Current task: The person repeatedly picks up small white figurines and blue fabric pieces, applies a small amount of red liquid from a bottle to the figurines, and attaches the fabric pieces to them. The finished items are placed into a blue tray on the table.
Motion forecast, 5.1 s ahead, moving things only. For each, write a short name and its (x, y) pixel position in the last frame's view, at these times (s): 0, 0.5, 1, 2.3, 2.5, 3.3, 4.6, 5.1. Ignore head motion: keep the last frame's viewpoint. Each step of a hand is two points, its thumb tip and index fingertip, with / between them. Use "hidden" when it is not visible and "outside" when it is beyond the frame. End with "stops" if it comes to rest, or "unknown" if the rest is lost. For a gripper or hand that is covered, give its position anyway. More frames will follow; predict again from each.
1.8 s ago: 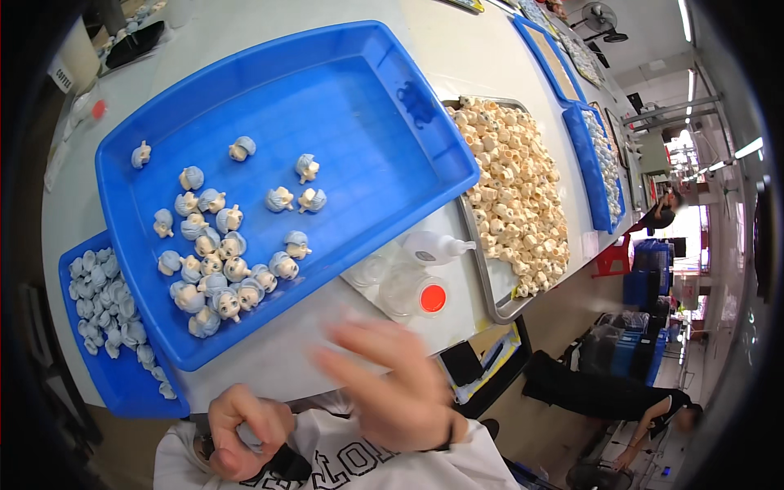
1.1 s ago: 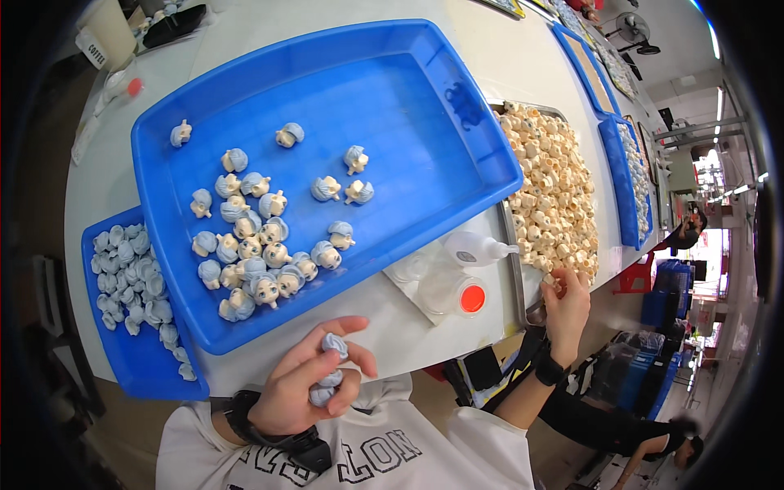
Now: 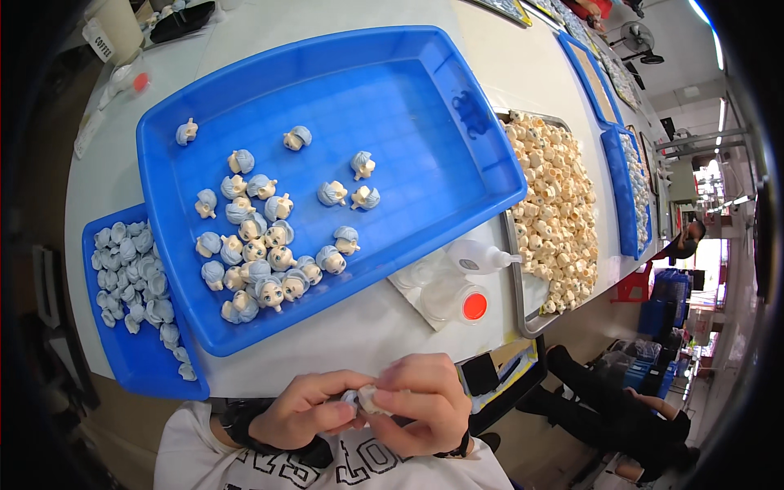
white figurine head: (369, 398) (367, 393) (508, 318) (479, 310) (479, 310) (485, 314) (378, 392) (316, 334)
light blue hair piece: (349, 399) (348, 396) (342, 403) (353, 404) (354, 396) (363, 390) (369, 398) (309, 342)
light blue hair piece: hidden hidden (328, 416) (328, 403) (328, 401) (327, 393) (335, 404) (259, 431)
left hand: (346, 406)/(377, 385) (343, 401)/(378, 382) (329, 396)/(368, 395) (339, 410)/(379, 389) (346, 403)/(377, 379) (361, 411)/(372, 371) (367, 415)/(360, 346) (236, 450)/(251, 391)
right hand: (374, 404)/(382, 393) (374, 400)/(370, 397) (497, 328)/(508, 303) (475, 321)/(489, 300) (477, 323)/(491, 301) (483, 325)/(496, 301) (362, 417)/(369, 372) (298, 362)/(312, 315)

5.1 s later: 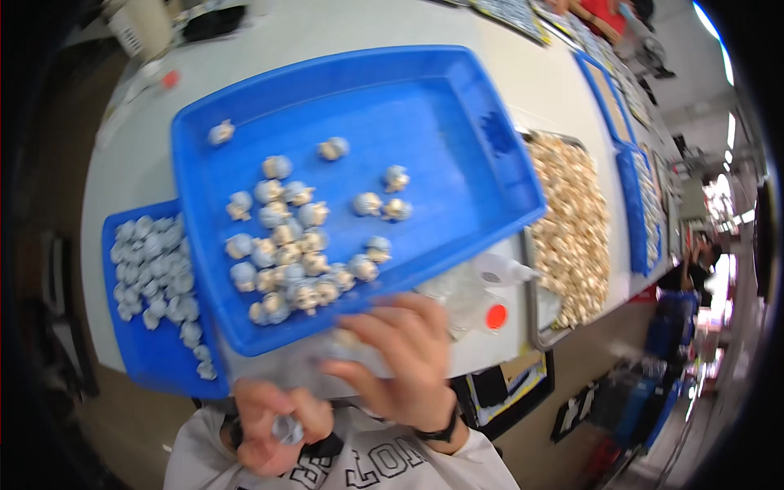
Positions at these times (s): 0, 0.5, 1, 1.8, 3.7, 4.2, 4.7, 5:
white figurine head: (347, 337) (269, 281) stops
white figurine head: hidden hidden (564, 321) hidden (500, 316) (509, 321) (509, 327) (419, 405)
light blue hair piece: (339, 344) (275, 291) stops
light blue hair piece: (287, 429) (311, 431) (349, 413) hidden (362, 391) (368, 391) (380, 394) (393, 398)
left hand: (261, 447)/(280, 390) (325, 461)/(324, 417) (335, 421)/(374, 405) (365, 457)/(387, 430) (343, 401)/(375, 368) (363, 412)/(373, 367) (378, 414)/(386, 375) (387, 420)/(392, 382)
right hand: (328, 363)/(347, 318) (515, 369)/(523, 358) (562, 320)/(572, 320) (390, 449)/(383, 437) (496, 330)/(513, 309) (503, 335)/(523, 313) (499, 342)/(521, 320) (417, 415)/(432, 395)

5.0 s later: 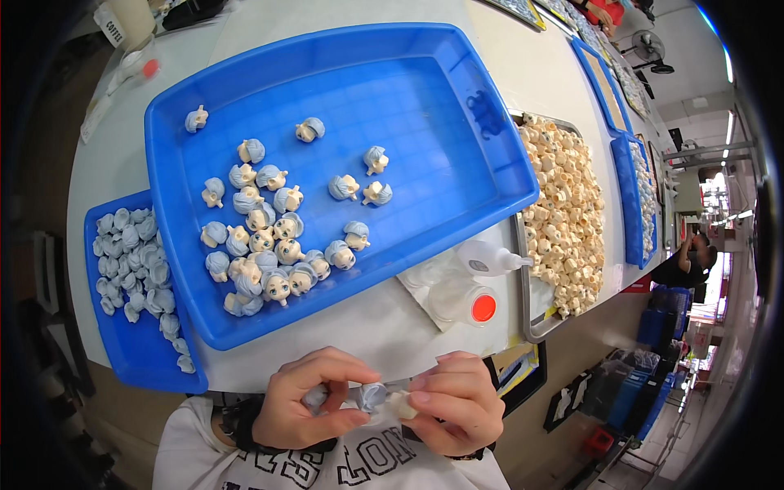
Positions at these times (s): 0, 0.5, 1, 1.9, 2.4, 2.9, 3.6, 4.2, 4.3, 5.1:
white figurine head: (399, 404) (378, 402) (365, 402) (261, 296) stops
white figurine head: hidden hidden hidden hidden (552, 254) (576, 272) (346, 417) (451, 382) (502, 335) (486, 309)
light blue hair piece: (372, 396) (364, 402) (354, 406) (263, 307) stops
light blue hair piece: (315, 397) (311, 399) (267, 400) hidden hidden hidden hidden (350, 381) (351, 383) (361, 392)
left hand: (366, 419)/(371, 378) (364, 416)/(367, 361) (297, 407)/(286, 350) unknown
right hand: (398, 414)/(412, 395) (371, 419)/(383, 391) (335, 414)/(351, 373) (385, 461)/(367, 414) (551, 265)/(560, 247) (571, 278)/(583, 272) (351, 426)/(342, 402) (448, 382)/(467, 364) (489, 351)/(513, 325) (484, 321)/(501, 300)

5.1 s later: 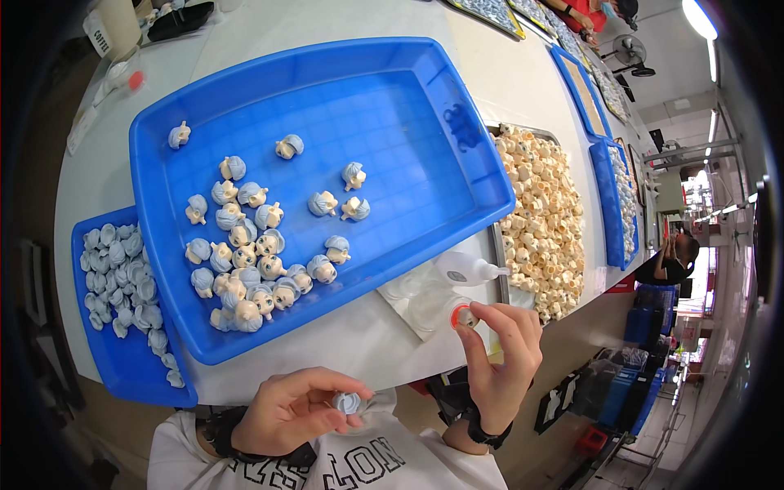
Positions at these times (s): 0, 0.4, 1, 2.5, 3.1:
white figurine head: (466, 317) (466, 320) (474, 327) (349, 406) (283, 251)
light blue hair piece: (347, 402) (341, 398) (360, 404) (337, 403) (277, 248)
left hand: (338, 416)/(357, 383) (341, 420)/(350, 382) (351, 416)/(363, 381) (331, 416)/(327, 334) (199, 395)/(132, 345)
right hand: (464, 329)/(479, 309) (460, 334)/(479, 317) (469, 339)/(489, 318) (329, 420)/(341, 379) (317, 326)/(328, 260)

